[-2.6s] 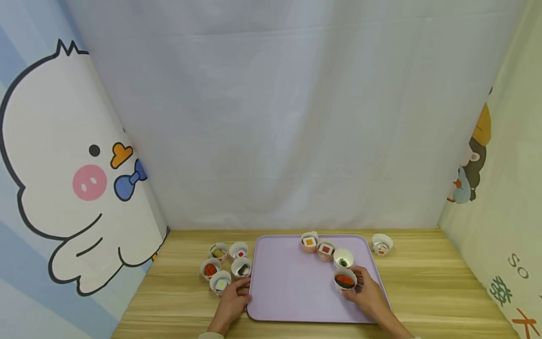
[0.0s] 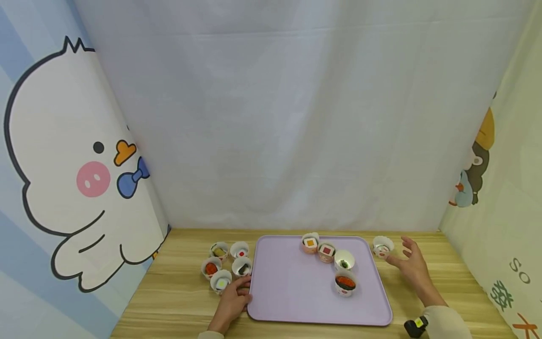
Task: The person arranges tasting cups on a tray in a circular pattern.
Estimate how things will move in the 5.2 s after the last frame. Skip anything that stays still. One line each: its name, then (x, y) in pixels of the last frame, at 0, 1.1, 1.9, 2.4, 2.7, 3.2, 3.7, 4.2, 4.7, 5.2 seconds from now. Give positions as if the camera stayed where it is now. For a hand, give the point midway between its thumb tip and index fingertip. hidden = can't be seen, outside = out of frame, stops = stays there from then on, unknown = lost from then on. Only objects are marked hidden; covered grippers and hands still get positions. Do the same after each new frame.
small cup with pink and green centered sushi roll: (383, 247) (383, 247) (383, 246) (388, 247) (392, 249) (384, 260) (373, 271) (358, 282) (346, 296) (341, 302)
right hand: (384, 242) (378, 243) (374, 242) (379, 241) (383, 243) (374, 253) (364, 262) (349, 274) (337, 286) (332, 293)

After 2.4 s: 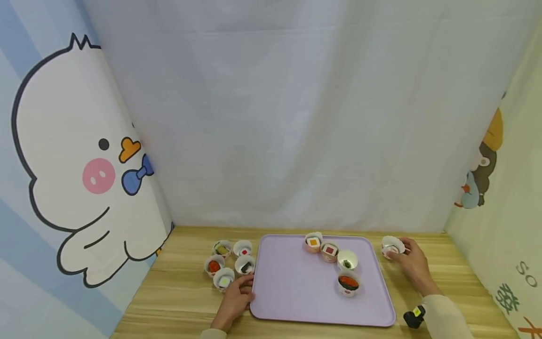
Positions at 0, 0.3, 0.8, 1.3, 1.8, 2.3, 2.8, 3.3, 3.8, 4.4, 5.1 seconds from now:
small cup with pink and green centered sushi roll: (392, 248) (396, 250) (388, 261) (377, 272) (361, 283) (348, 296) (344, 302) (342, 304) stops
right hand: (383, 242) (386, 244) (378, 253) (367, 262) (352, 274) (340, 286) (334, 293) (333, 296) (335, 294) (342, 291) (365, 275)

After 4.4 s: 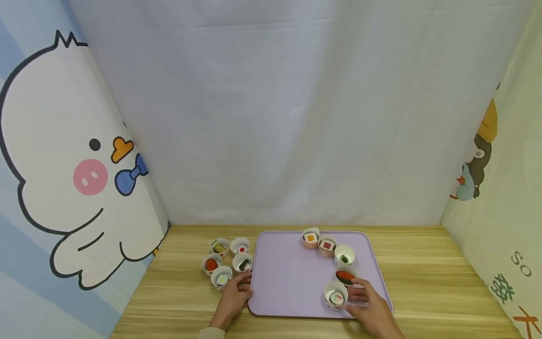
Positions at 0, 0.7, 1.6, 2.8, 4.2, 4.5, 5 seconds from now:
left hand: (251, 276) (251, 276) (251, 276) (251, 277) (224, 269) stops
right hand: (339, 286) (362, 270) (373, 270) (372, 274) stops

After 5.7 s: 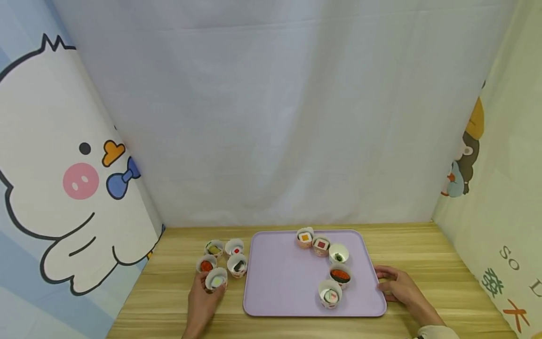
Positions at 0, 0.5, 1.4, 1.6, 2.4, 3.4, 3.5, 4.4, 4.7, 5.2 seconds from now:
small cup with pale green centered sushi roll: (216, 280) (226, 281) (262, 284) (268, 284) (293, 290) (306, 297) stops
left hand: (217, 272) (227, 273) (262, 277) (268, 276) (290, 282) (303, 288) (302, 288) (279, 272) (269, 267) (247, 258)

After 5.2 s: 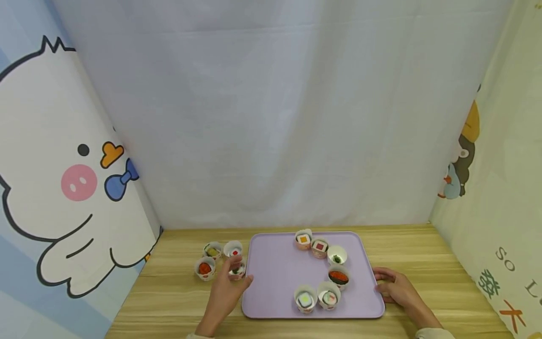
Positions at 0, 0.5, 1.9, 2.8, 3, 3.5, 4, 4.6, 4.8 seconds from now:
small cup with red roe sushi: (205, 268) (205, 268) (205, 268) (205, 268) (204, 269) (210, 267) (225, 263) (247, 269) (254, 271)
left hand: (245, 260) (219, 253) (205, 256) (206, 261) (205, 262) (211, 259) (226, 256) (248, 261) (255, 263)

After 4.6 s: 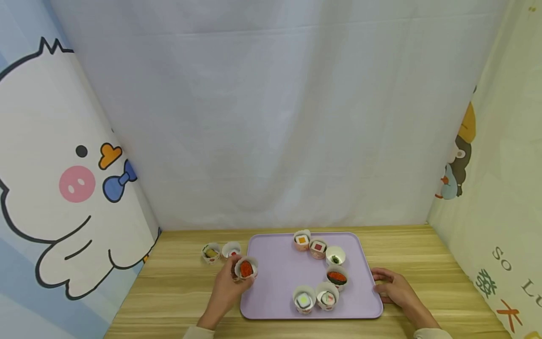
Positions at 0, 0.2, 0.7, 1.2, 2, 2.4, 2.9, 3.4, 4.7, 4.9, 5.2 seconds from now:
small cup with red roe sushi: (246, 269) (253, 271) (267, 279) (276, 285) (280, 287) stops
left hand: (247, 261) (254, 264) (267, 272) (275, 278) (280, 280) (281, 279) (274, 274) (261, 262) (210, 245) stops

